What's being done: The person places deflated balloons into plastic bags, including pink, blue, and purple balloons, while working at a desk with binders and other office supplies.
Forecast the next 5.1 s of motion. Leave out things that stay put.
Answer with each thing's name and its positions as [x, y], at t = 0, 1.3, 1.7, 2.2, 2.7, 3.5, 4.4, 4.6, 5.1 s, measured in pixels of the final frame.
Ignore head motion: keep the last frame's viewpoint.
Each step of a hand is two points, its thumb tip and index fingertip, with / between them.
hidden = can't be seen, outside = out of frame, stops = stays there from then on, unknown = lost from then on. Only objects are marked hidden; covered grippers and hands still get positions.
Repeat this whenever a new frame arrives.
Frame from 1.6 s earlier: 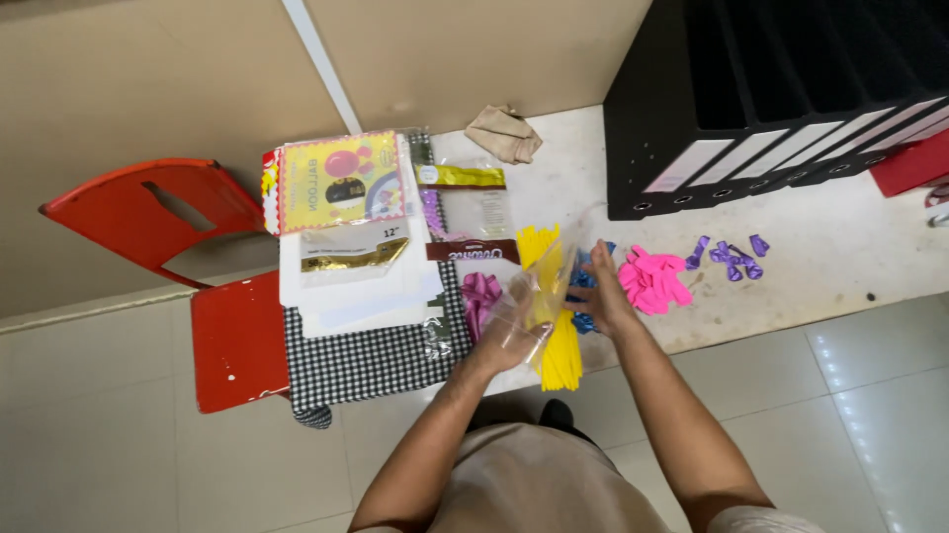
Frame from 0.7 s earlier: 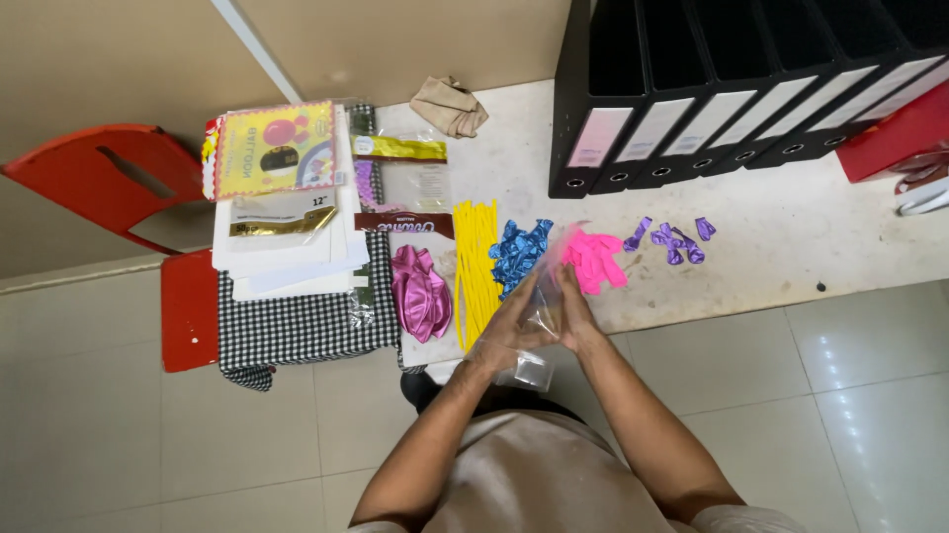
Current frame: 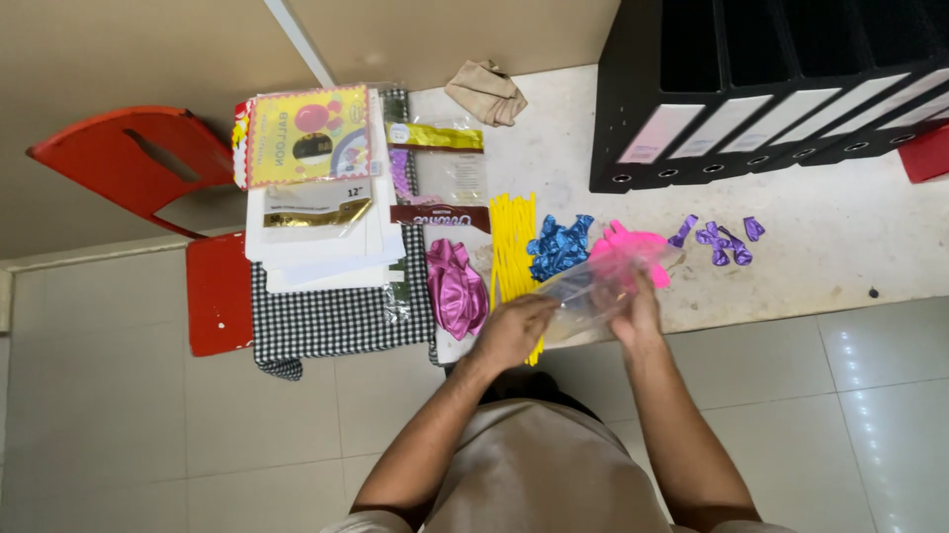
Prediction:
clear zip bag: [596, 292] [572, 266] [588, 265] [665, 272] [633, 282] [569, 258] [563, 295] [566, 300] [598, 287]
metallic pink balloon: hidden [469, 234] [591, 258] [667, 274] [631, 284] [570, 260] hidden hidden hidden
metallic pink balloon: hidden hidden hidden [469, 299] [491, 295] [454, 244] [567, 293] [571, 299] [605, 286]
metallic pink balloon: hidden hidden hidden hidden hidden hidden [447, 296] [457, 306] [477, 250]
left hand: [551, 322]/[562, 301] [449, 230]/[451, 224] [572, 268]/[582, 251] [474, 265]/[474, 265] [481, 287]/[480, 288] [431, 228]/[425, 222] [455, 257]/[470, 247] [457, 296]/[465, 290] [473, 272]/[463, 265]
right hand: [632, 265]/[620, 260] [627, 262]/[599, 250] [632, 257]/[604, 246] [705, 255]/[674, 249] [673, 266]/[640, 261] [610, 245]/[582, 239] [597, 289]/[575, 275] [601, 293]/[580, 279] [631, 273]/[609, 265]

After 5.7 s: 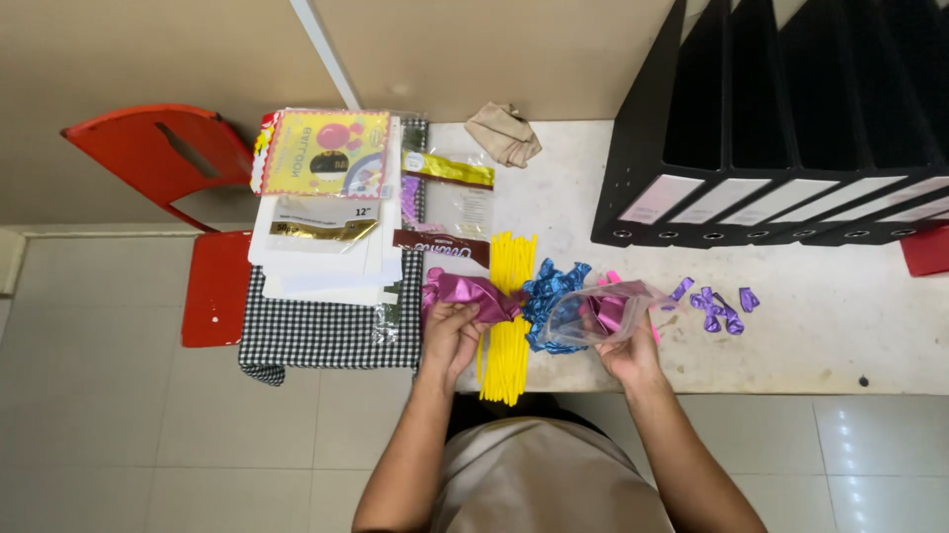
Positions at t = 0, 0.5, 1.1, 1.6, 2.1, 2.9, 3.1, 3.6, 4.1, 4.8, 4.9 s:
clear zip bag: [601, 315] [623, 323] [622, 333] [582, 321] [554, 341] [521, 321] [513, 317] [598, 336] [618, 326] [601, 316] [599, 318]
metallic pink balloon: [477, 298] [600, 340] [636, 330] [581, 321] [550, 336] hidden hidden hidden hidden hidden hidden
metallic pink balloon: hidden [442, 315] [442, 315] [442, 315] [432, 317] [466, 305] [468, 302] [594, 330] [623, 324] [605, 316] [603, 316]
metallic pink balloon: hidden hidden hidden hidden hidden [436, 296] [436, 296] [436, 296] [424, 298] [457, 339] [497, 322]
left hand: [474, 305]/[471, 290] [591, 329]/[594, 316] [614, 347]/[625, 338] [464, 326]/[464, 327] [433, 296]/[431, 296] [449, 314]/[460, 305] [472, 322]/[487, 311] [480, 285]/[488, 275] [439, 317]/[433, 290] [457, 343]/[454, 335] [488, 327]/[483, 316]
right hand: [636, 292]/[612, 278] [650, 310]/[626, 304] [649, 329]/[624, 319] [612, 307]/[587, 299] [587, 328]/[566, 319] [559, 312]/[536, 301] [548, 304]/[518, 297] [633, 326]/[610, 317] [658, 311]/[632, 305] [625, 298]/[599, 294] [623, 299]/[596, 295]

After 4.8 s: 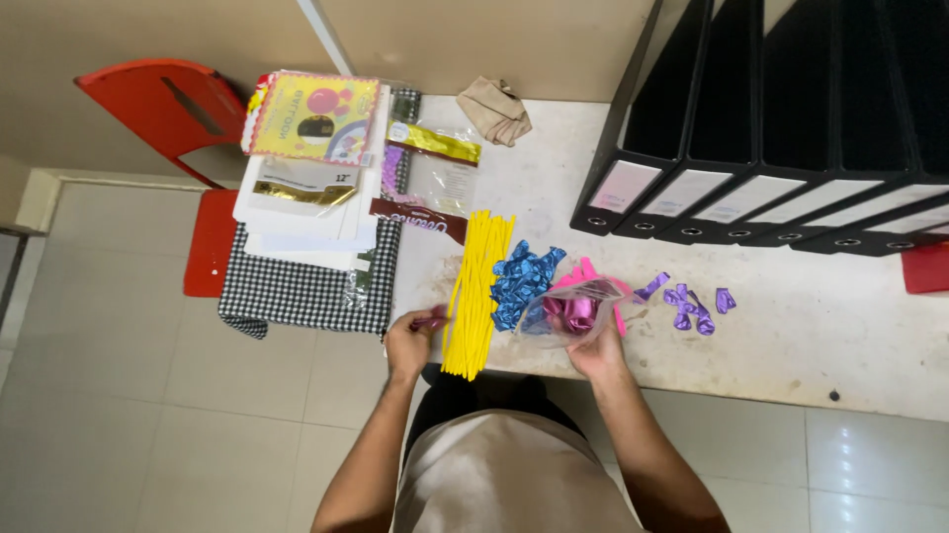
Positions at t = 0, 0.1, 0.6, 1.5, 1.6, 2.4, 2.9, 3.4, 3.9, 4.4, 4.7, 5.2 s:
clear zip bag: [578, 311] [575, 313] [558, 318] [572, 338] [597, 338] [732, 491] [745, 466] [792, 422] [816, 359] [813, 358] [827, 372] [840, 378]
metallic pink balloon: [430, 320] [460, 307] [543, 310] hidden hidden hidden hidden hidden hidden hidden hidden hidden
small purple balloon: [724, 299] [724, 299] [724, 299] [724, 299] [724, 299] [724, 299] [724, 299] [721, 304] [796, 297] hidden hidden hidden
bunch of small purple balloons: [688, 308] [688, 308] [688, 308] [688, 308] [688, 308] [688, 308] [688, 308] [688, 308] [688, 308] [688, 308] [688, 308] [661, 295]
left hand: [431, 325]/[430, 316] [454, 311]/[451, 299] [527, 343]/[555, 331] [516, 341]/[519, 340] [533, 352]/[542, 345] [696, 520]/[710, 524] [704, 378]/[713, 374] [697, 318]/[715, 300] [760, 299]/[760, 293] [801, 347]/[801, 337] [707, 345]/[699, 322] [655, 302]/[654, 298]
right hand: [604, 294]/[578, 288] [602, 296]/[576, 289] [609, 314]/[578, 299] [648, 362]/[626, 341] [683, 380]/[647, 351] [769, 495]/[741, 461] [815, 501]/[783, 462] [866, 436]/[828, 407] [885, 356]/[837, 336] [885, 348]/[833, 340] [894, 359]/[842, 346] [902, 373]/[862, 357]

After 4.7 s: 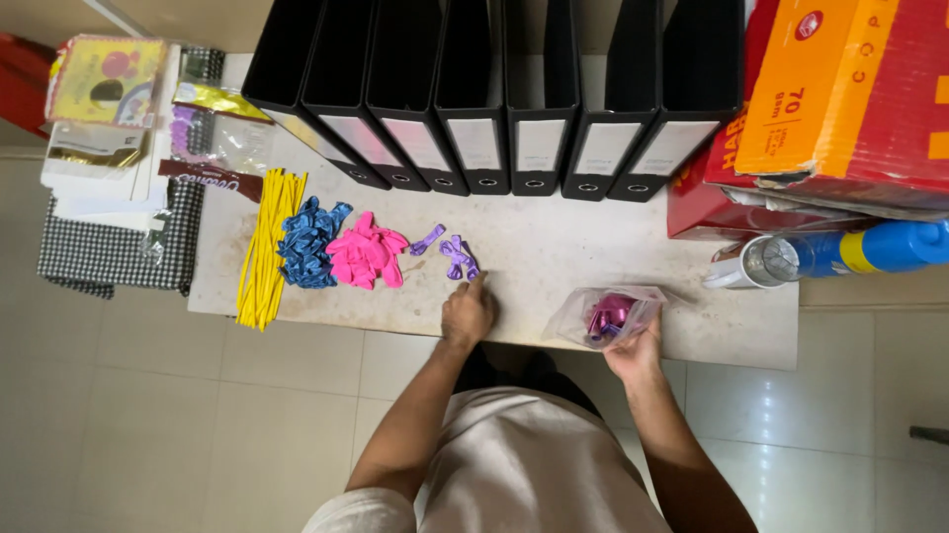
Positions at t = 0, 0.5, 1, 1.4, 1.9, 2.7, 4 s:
clear zip bag: [608, 317] [615, 322] [527, 263] [509, 259] [539, 288] [567, 269] [550, 263]
bunch of small purple balloons: [460, 258] [454, 251] [404, 228] [484, 262] [517, 290] [552, 280] [534, 270]
small purple balloon: [426, 240] [426, 240] [426, 240] [426, 240] [426, 240] [392, 238] hidden
small purple balloon: hidden hidden [446, 254] [446, 254] [446, 254] [446, 254] [435, 275]
left hand: [487, 296]/[484, 274] [462, 257]/[464, 254] [396, 227]/[398, 214] [406, 221]/[414, 203] [424, 246]/[427, 240] [395, 239]/[383, 225] [436, 274]/[443, 269]
right hand: [659, 302]/[625, 292] [662, 315]/[636, 301] [570, 249]/[549, 245] [547, 250]/[523, 240] [579, 286]/[559, 273] [608, 245]/[579, 247] [588, 255]/[564, 250]

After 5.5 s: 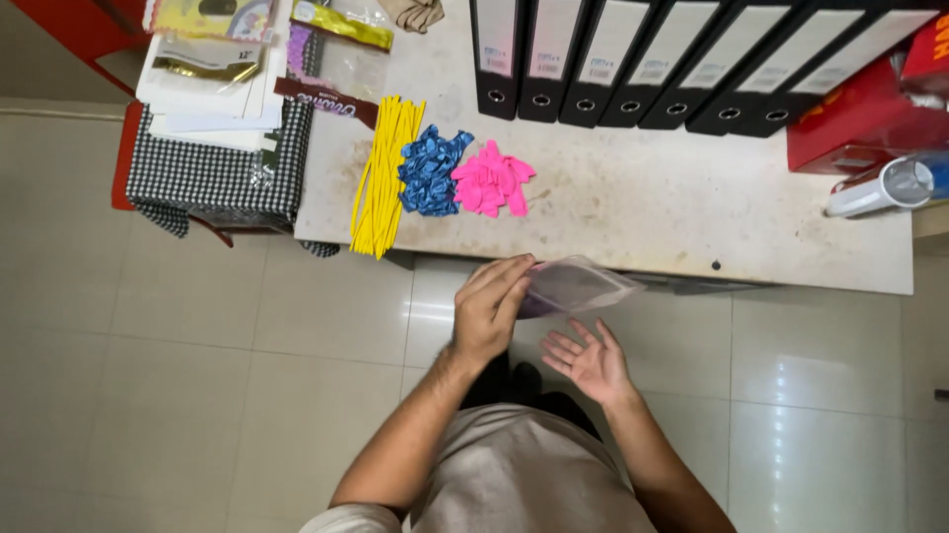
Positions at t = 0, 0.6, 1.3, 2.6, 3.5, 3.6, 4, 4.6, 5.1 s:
clear zip bag: [571, 287] [451, 315] [390, 310] [392, 354] [439, 244] [435, 239] [442, 164] [455, 47] [455, 47]
bunch of small purple balloons: hidden [449, 329] [388, 323] hidden [440, 249] [434, 244] [440, 166] [447, 44] [447, 44]
left hand: [522, 279]/[528, 260] [378, 300]/[392, 289] [294, 300]/[309, 290] [349, 348]/[345, 346] [356, 207]/[351, 208] [354, 196]/[349, 196] [309, 127]/[299, 102] [292, 150]/[295, 144] [301, 103]/[287, 74]
right hand: [602, 320]/[568, 319] [501, 301]/[498, 273] [423, 302]/[423, 305] [375, 345]/[378, 340] [466, 221]/[465, 218] [465, 217]/[465, 212] [443, 128]/[441, 120] [428, 145]/[448, 127] [417, 211]/[424, 201]

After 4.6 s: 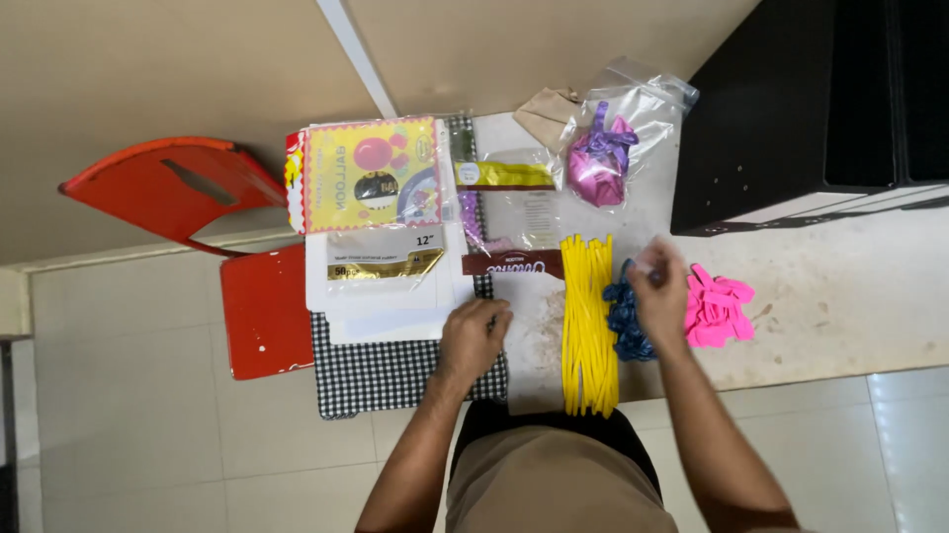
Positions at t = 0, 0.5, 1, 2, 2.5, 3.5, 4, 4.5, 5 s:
yellow printed balloon packet: [369, 175] [373, 175] [528, 247] [771, 356] [868, 452] [848, 433] [789, 424] [798, 426] [698, 417]
left hand: [506, 316]/[505, 307] [454, 234]/[435, 207] [533, 331]/[543, 329] [708, 419]/[714, 404] [765, 477]/[786, 469] [779, 483]/[790, 481] [752, 480]/[788, 440] [764, 467]/[757, 405] [699, 415]/[693, 377]
right hand: [631, 269]/[651, 245] [617, 333]/[617, 318] [635, 308]/[601, 300] [745, 417]/[755, 419] [888, 403]/[775, 364] [824, 372]/[766, 355] [776, 408]/[732, 387] [797, 404]/[759, 384] [713, 406]/[684, 404]

